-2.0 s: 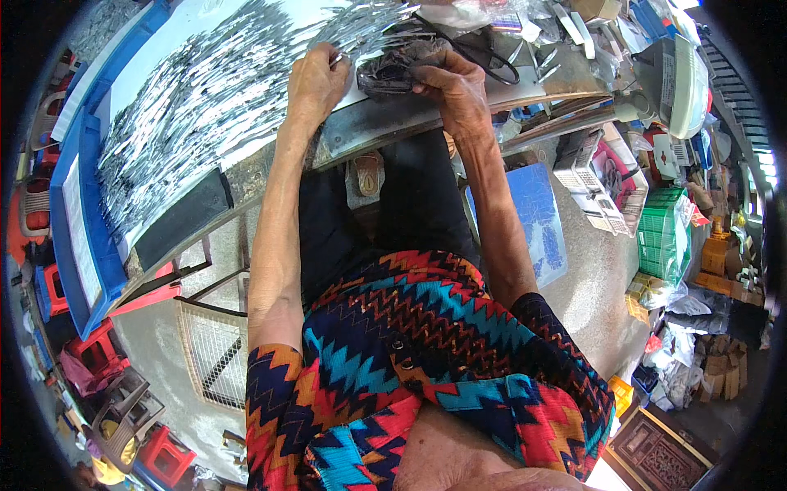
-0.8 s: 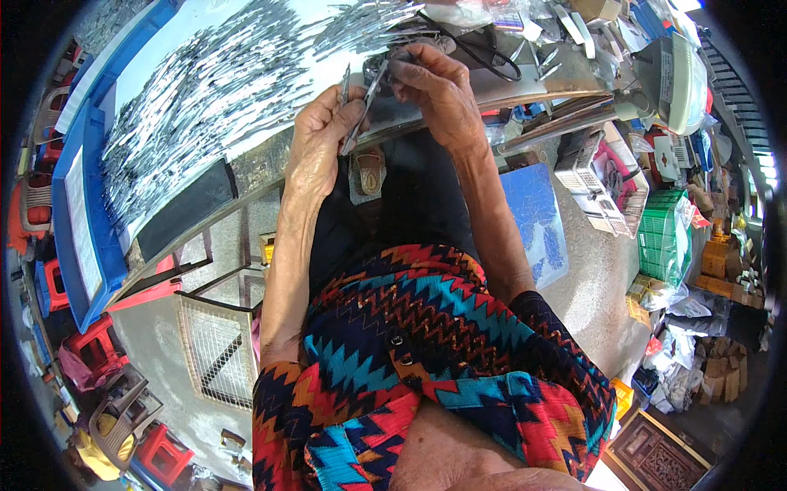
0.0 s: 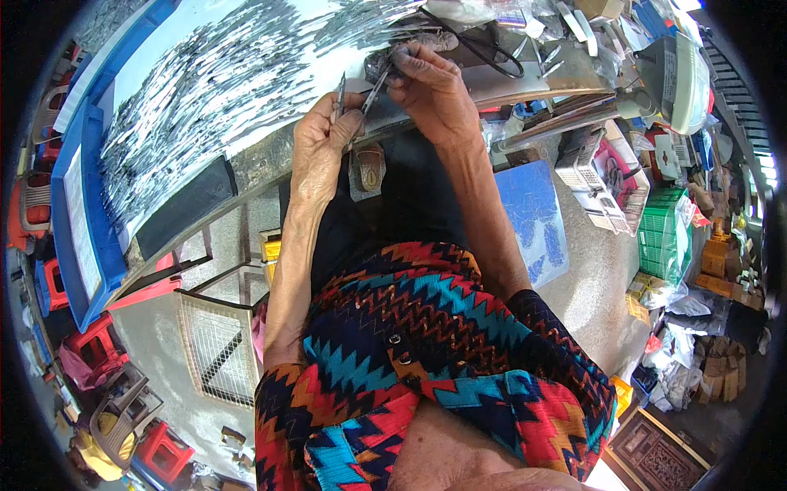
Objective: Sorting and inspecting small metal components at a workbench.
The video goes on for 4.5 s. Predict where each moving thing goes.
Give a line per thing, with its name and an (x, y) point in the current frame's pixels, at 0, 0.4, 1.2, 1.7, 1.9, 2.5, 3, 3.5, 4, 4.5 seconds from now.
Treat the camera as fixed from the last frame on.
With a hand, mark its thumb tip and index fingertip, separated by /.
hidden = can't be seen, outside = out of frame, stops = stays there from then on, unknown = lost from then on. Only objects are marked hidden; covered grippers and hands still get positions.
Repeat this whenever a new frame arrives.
bunch of slim metal strips: (341, 96) (343, 97) (354, 104) (363, 111) (365, 114) (369, 121) (366, 118) (322, 74) hidden hidden
slim metal strip: (370, 101) (372, 102) (368, 134) (381, 140) (386, 138) (391, 140) (386, 139) (342, 103) hidden hidden
left hand: (366, 111)/(366, 102) (366, 110)/(366, 102) (364, 118)/(378, 114) (385, 125)/(393, 125) (383, 125)/(392, 130) (387, 133)/(394, 136) (384, 130)/(388, 135) (343, 76)/(354, 78) (354, 41)/(339, 31) (350, 51)/(341, 37)
right hand: (406, 58)/(398, 54) (408, 60)/(399, 59) (402, 77)/(395, 79) (411, 90)/(404, 91) (414, 92)/(407, 93) (419, 105)/(413, 106) (415, 112)/(412, 112) (404, 65)/(404, 56) (417, 64)/(418, 59) (426, 62)/(426, 46)

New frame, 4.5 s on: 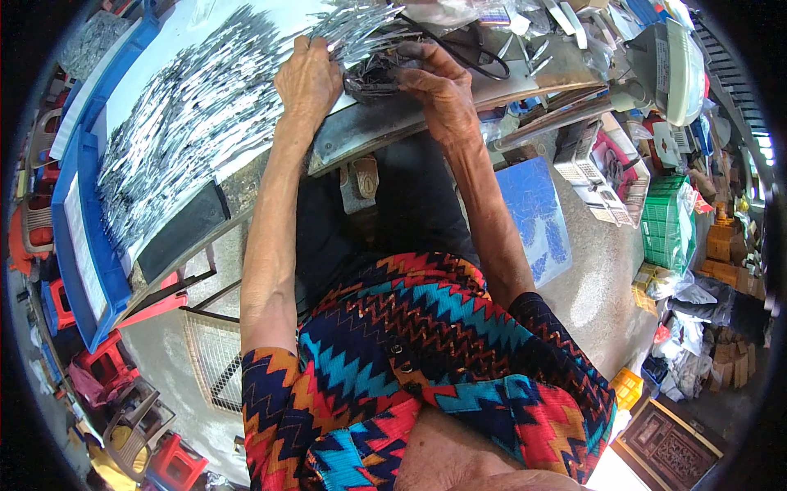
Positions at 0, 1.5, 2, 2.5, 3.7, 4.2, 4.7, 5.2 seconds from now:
bunch of slim metal strips: hidden (336, 136) (342, 141) (355, 143) (309, 48) hidden hidden hidden
slim metal strip: hidden (359, 142) (362, 147) (378, 141) hidden hidden hidden hidden
left hand: (330, 65)/(321, 51) (358, 151)/(361, 140) (363, 155)/(367, 144) (371, 162)/(374, 153) (327, 56)/(332, 64) (366, 37)/(359, 32) (341, 61)/(329, 52) (350, 60)/(350, 52)
right hand: (405, 72)/(404, 56) (379, 88)/(370, 84) (383, 98)/(374, 94) (393, 122)/(391, 119) (384, 80)/(381, 73) (391, 81)/(399, 70) (406, 84)/(401, 63) (409, 80)/(402, 71)

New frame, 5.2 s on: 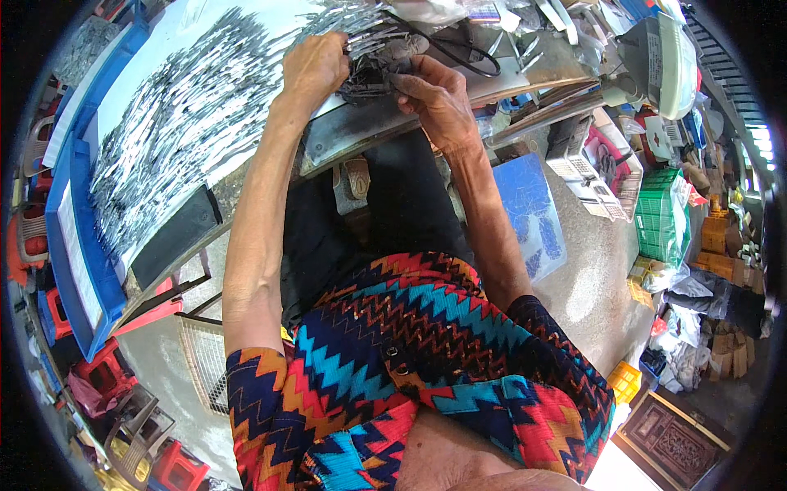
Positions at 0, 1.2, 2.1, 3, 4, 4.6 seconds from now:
bunch of slim metal strips: hidden hidden (319, 120) (324, 135) (333, 145) (333, 145)
slim metal strip: hidden hidden (363, 99) (366, 125) (368, 140) (366, 142)
left hand: (341, 59)/(340, 52) (330, 69)/(319, 68) (346, 139)/(347, 129) (348, 158)/(348, 145) (353, 169)/(355, 160) (356, 171)/(356, 160)
right hand: (400, 78)/(393, 69) (406, 74)/(400, 67) (395, 62)/(382, 55) (390, 86)/(381, 86) (396, 104)/(392, 102) (390, 111)/(388, 109)

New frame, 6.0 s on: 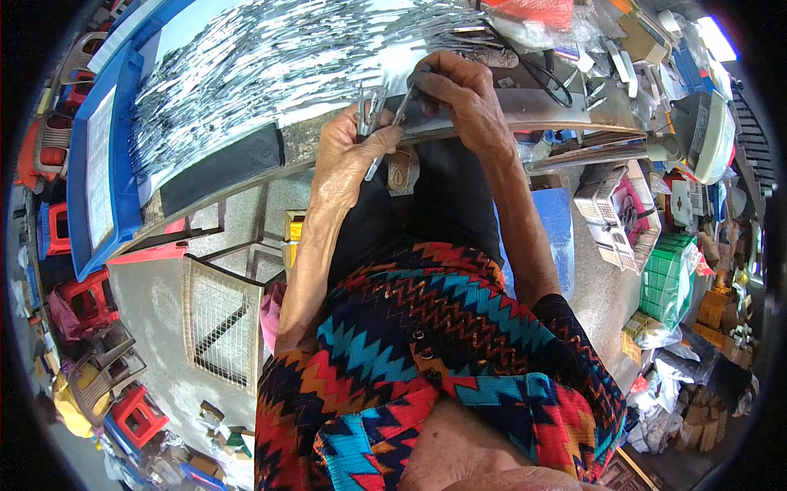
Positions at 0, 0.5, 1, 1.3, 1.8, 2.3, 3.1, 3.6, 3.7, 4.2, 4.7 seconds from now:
bunch of slim metal strips: (370, 110) (362, 115) (354, 118) (283, 106) hidden hidden hidden hidden hidden hidden hidden
slim metal strip: (393, 125) (396, 118) (370, 139) (296, 140) hidden hidden hidden hidden hidden hidden hidden
left hand: (400, 133)/(397, 124) (395, 134)/(386, 126) (382, 131)/(379, 124) (291, 103)/(305, 106) (223, 84)/(226, 63) (219, 87)/(225, 54) (413, 49)/(411, 35) (409, 45)/(419, 30) (411, 37)/(420, 20) (431, 78)/(439, 69) (436, 91)/(442, 83)
right hand: (422, 79)/(412, 80) (416, 92)/(407, 87) (400, 86)/(394, 89) (462, 65)/(451, 66) (479, 74)/(479, 64) (461, 76)/(461, 66) (486, 67)/(488, 60) (495, 57)/(486, 59) (487, 57)/(478, 55) (482, 55)/(470, 45) (482, 52)/(466, 54)

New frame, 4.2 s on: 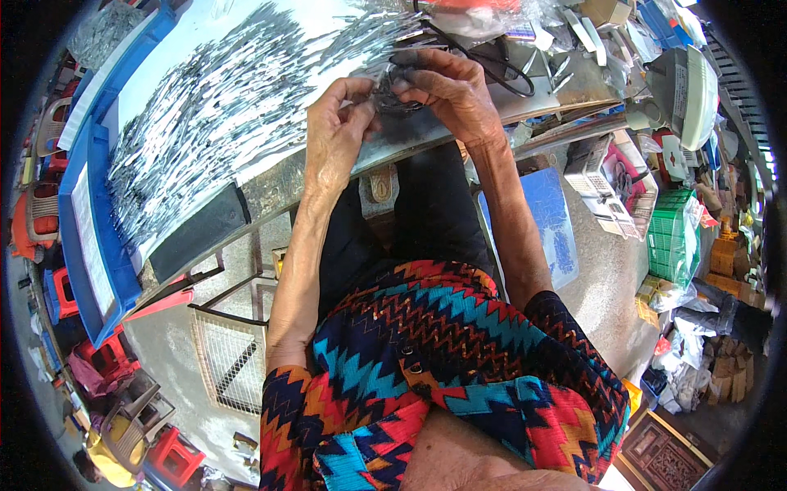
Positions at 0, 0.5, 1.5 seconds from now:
slim metal strip: (375, 95) (389, 96) (392, 88)
right hand: (417, 66)/(403, 58) (417, 63)/(401, 68) (428, 86)/(419, 82)

